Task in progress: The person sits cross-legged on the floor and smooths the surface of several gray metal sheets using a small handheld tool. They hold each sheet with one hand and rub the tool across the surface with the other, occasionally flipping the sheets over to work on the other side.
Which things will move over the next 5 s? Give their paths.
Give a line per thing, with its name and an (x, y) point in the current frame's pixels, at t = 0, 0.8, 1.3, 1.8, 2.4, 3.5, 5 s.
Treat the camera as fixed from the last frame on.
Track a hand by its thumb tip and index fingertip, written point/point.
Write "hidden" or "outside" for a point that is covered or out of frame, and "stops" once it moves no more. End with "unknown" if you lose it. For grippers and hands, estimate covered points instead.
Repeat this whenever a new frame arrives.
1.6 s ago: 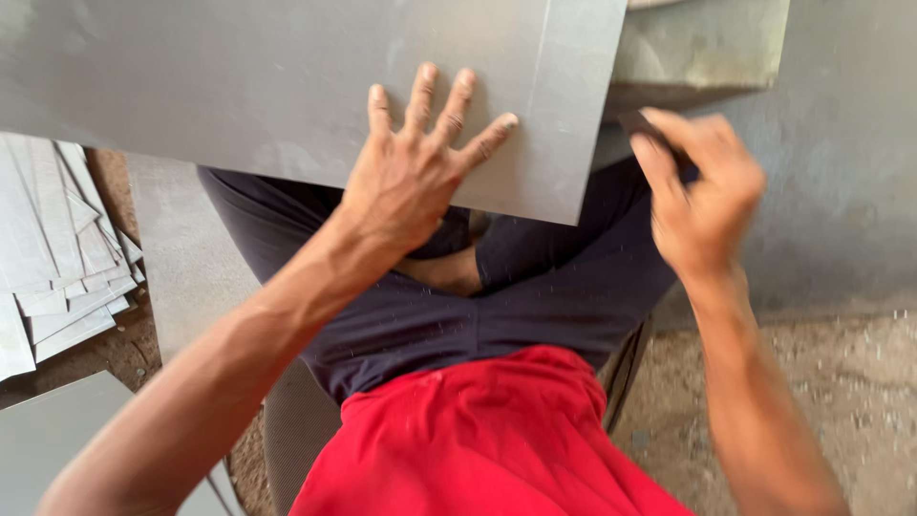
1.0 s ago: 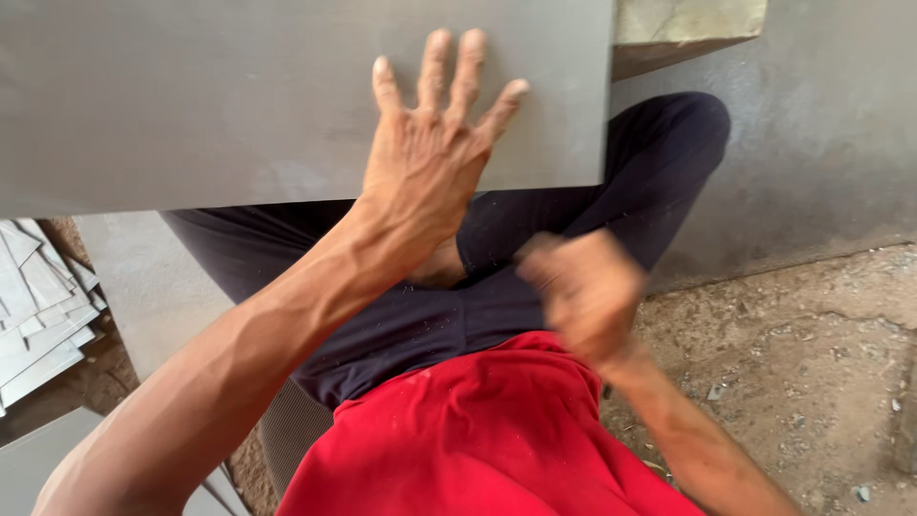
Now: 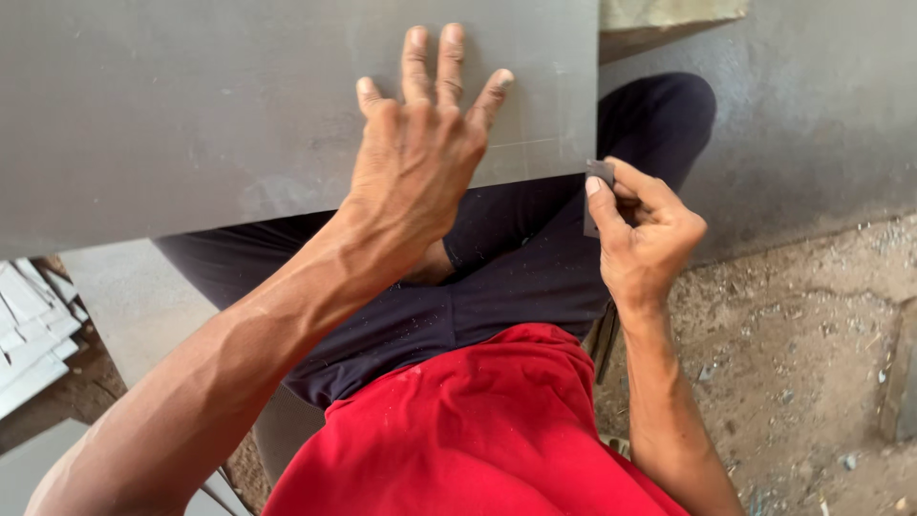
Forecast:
small dark handheld scribing tool: (598, 186) (535, 60) (523, 104) (603, 133) (465, 293) (599, 146) (533, 198)
gray metal sheet: (301, 100) (248, 79) (240, 65) (258, 111) (294, 97) (323, 88) (235, 67)
left hand: (436, 156)/(507, 66) (378, 164)/(431, 91) (380, 163)/(428, 88) (307, 197)/(357, 111) (363, 173)/(405, 97) (398, 153)/(453, 85) (396, 250)/(368, 234)
right hand: (599, 183)/(611, 162) (539, 78)/(532, 75) (531, 88)/(521, 98) (601, 144)/(597, 116) (478, 254)/(491, 265) (579, 151)/(591, 122) (530, 184)/(510, 191)

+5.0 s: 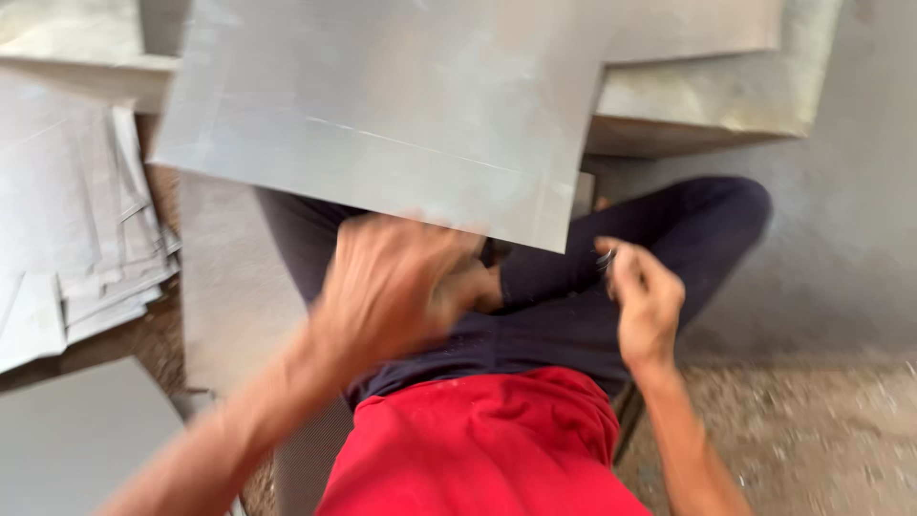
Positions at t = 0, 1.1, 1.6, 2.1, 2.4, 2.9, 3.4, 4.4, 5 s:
small dark handheld scribing tool: (609, 262) (245, 238) (552, 265) (733, 295) (698, 194) (657, 251) (674, 257) (669, 240) (681, 244)
gray metal sheet: (387, 100) outside (131, 231) stops
gray metal sheet with scribed lines and a dent: (691, 29) (691, 29) (691, 29) (409, 116) (371, 121) (404, 120) (407, 119) (421, 135) (413, 145)
left hand: (483, 284)/(458, 264) outside outside (377, 249)/(464, 167) (459, 255)/(559, 188) (494, 243)/(592, 170) (502, 224)/(585, 138) (517, 200)/(598, 129) (535, 207)/(616, 125)
right hand: (610, 249)/(587, 250) (219, 270)/(225, 253) (550, 267)/(526, 258) (722, 290)/(728, 265) (680, 196)/(690, 179) (660, 195)/(644, 189) (649, 265)/(649, 266) (667, 246)/(678, 234) (672, 234)/(688, 225)

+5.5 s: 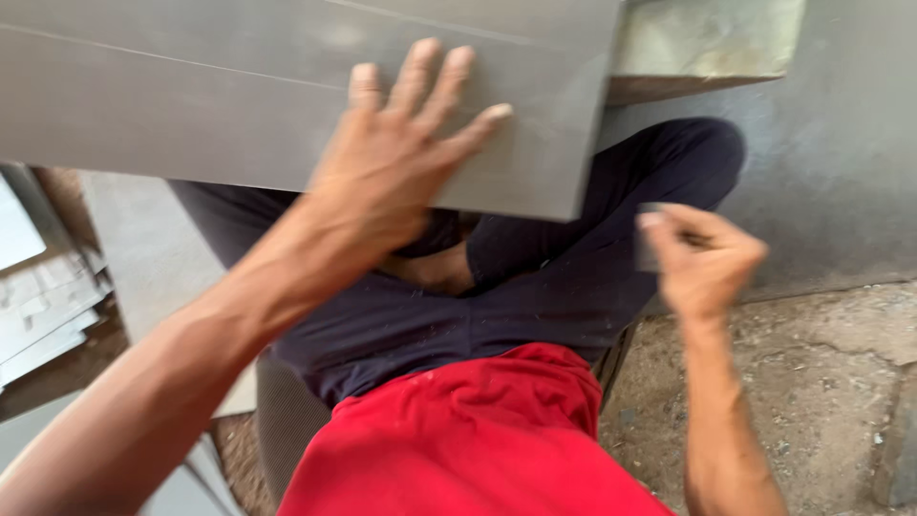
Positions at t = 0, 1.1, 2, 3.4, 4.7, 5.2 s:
small dark handheld scribing tool: (649, 236) (668, 213) (489, 169) (616, 170) (531, 51) (659, 240)
gray metal sheet with scribed lines and a dent: (315, 89) (353, 65) (281, 88) (349, 89) (280, 74) (277, 79)
left hand: (417, 178)/(512, 94) (289, 218)/(390, 183) (355, 184)/(408, 117) (426, 174)/(484, 103) (402, 166)/(454, 93) (252, 245)/(310, 162)
right hand: (643, 196)/(652, 189) (656, 224)/(654, 216) (502, 140)/(483, 135) (631, 176)/(620, 163) (552, 90)/(537, 71) (682, 222)/(655, 212)

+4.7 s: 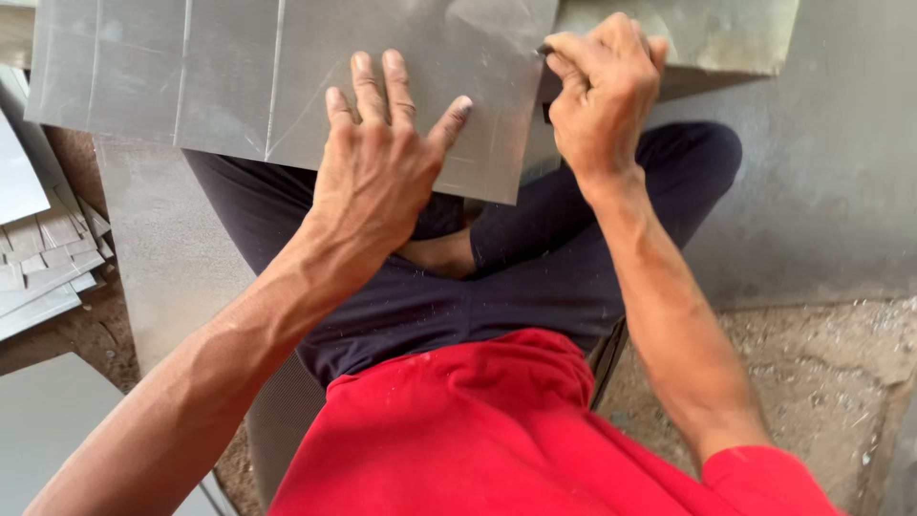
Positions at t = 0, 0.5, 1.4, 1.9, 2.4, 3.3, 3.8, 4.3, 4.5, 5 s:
small dark handheld scribing tool: (549, 57) (670, 252) (528, 301) (530, 169) (646, 183) (610, 92) (592, 96) (552, 228) (622, 244) (605, 117)
gray metal sheet with scribed lines and a dent: (294, 75) (291, 82) (331, 75) (343, 79) (342, 78) (322, 53) (320, 42) (314, 52) (397, 85) (391, 97)
left hand: (413, 170)/(469, 98) (261, 247)/(321, 165) (448, 180)/(520, 101) (458, 188)/(537, 90) (454, 178)/(526, 102) (438, 155)/(507, 95) (460, 158)/(515, 99) (438, 168)/(501, 111) (349, 193)/(451, 174) (419, 183)/(480, 110)
right hand: (569, 98)/(554, 78) (694, 236)/(668, 224) (554, 265)/(542, 268) (554, 164)/(562, 150) (648, 201)/(640, 180) (613, 105)/(617, 97) (602, 111)/(595, 110) (554, 217)/(543, 208) (633, 258)/(634, 253) (606, 138)/(612, 117)

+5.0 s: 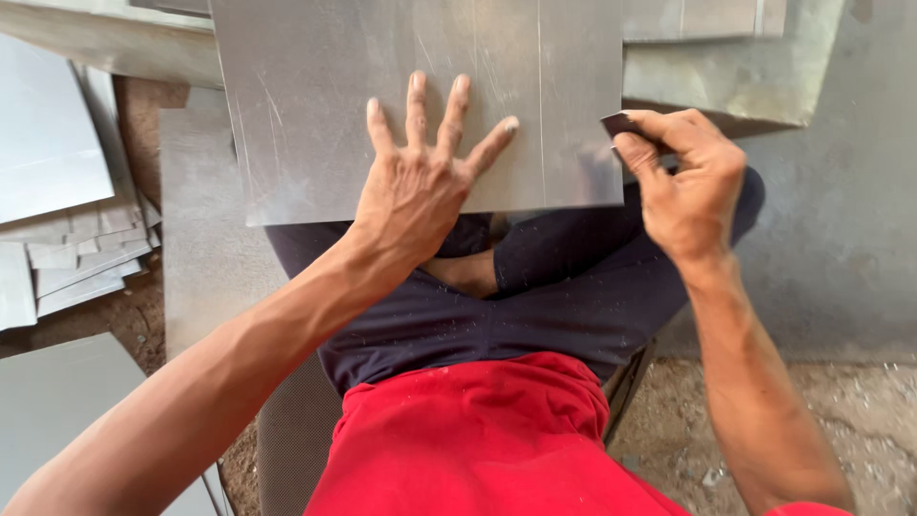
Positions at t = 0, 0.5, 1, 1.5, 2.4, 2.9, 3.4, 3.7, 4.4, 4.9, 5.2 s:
small dark handheld scribing tool: (625, 129) (548, 202) (514, 284) (509, 171) (589, 192) (563, 88) (586, 74) (570, 91) (593, 217) (190, 220) (374, 250)
gray metal sheet with scribed lines and a dent: (423, 103) (383, 94) (399, 97) (408, 79) (384, 83) (357, 84) (337, 86) (329, 79) (357, 48) outside outside
left hand: (443, 186)/(506, 118) (397, 197)/(467, 128) (434, 187)/(500, 115) (478, 188)/(558, 85) (417, 196)/(497, 107) (378, 169)/(452, 124) (384, 167)/(454, 120) (380, 163)/(461, 109) (320, 161)/(332, 159) outside/(6, 260) outside
right hand: (625, 148)/(631, 129) (567, 154)/(552, 151) (551, 282)/(548, 282) (541, 174)/(549, 164) (588, 186)/(595, 181) (575, 94)/(557, 87) (602, 84)/(589, 82) (581, 113)/(570, 102) (553, 216)/(559, 222) (148, 234)/(151, 217) (354, 255)/(343, 243)

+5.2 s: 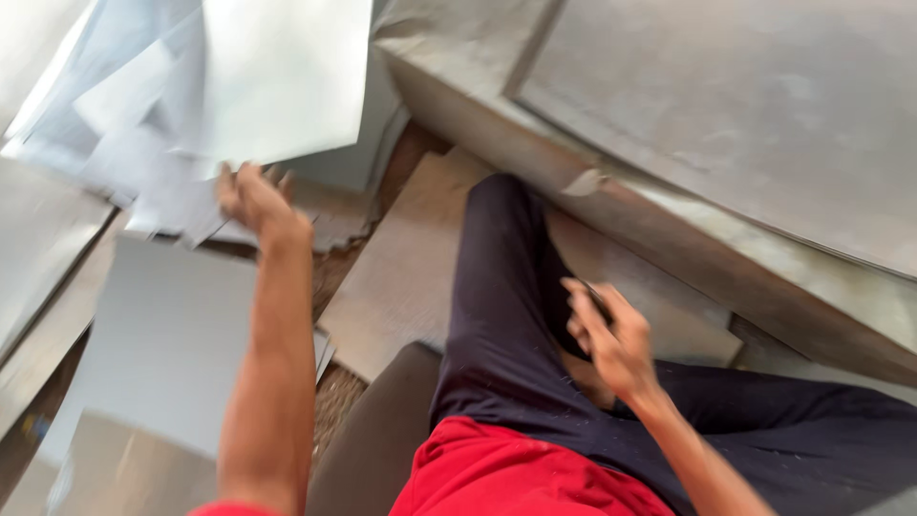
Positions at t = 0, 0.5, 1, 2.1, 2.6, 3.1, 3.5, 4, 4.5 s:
small dark handheld scribing tool: (595, 301) (723, 387) (875, 404) (717, 324) (820, 321) (844, 376) (784, 339) (784, 310) (756, 333)
gray metal sheet with scribed lines and a dent: (284, 72) (467, 140) stops
gray metal sheet with printed text: (738, 100) (916, 155) (817, 163) (623, 160) (643, 179) (655, 185) (642, 190) (656, 172) (650, 172)
left hand: (267, 155)/(250, 141) (592, 76)/(587, 29) (607, 263)/(662, 151) (645, 276)/(737, 240) (659, 295)/(779, 254) (657, 280)/(755, 254) (675, 278)/(771, 253) (631, 261)/(721, 246) (678, 262)/(732, 241)
right hand: (581, 297)/(570, 286) (720, 382)/(703, 362) (865, 387)/(876, 377) (727, 326)/(720, 314) (783, 302)/(797, 303) (847, 376)/(832, 364) (772, 333)/(785, 329) (785, 338)/(793, 332) (785, 290)/(776, 272)

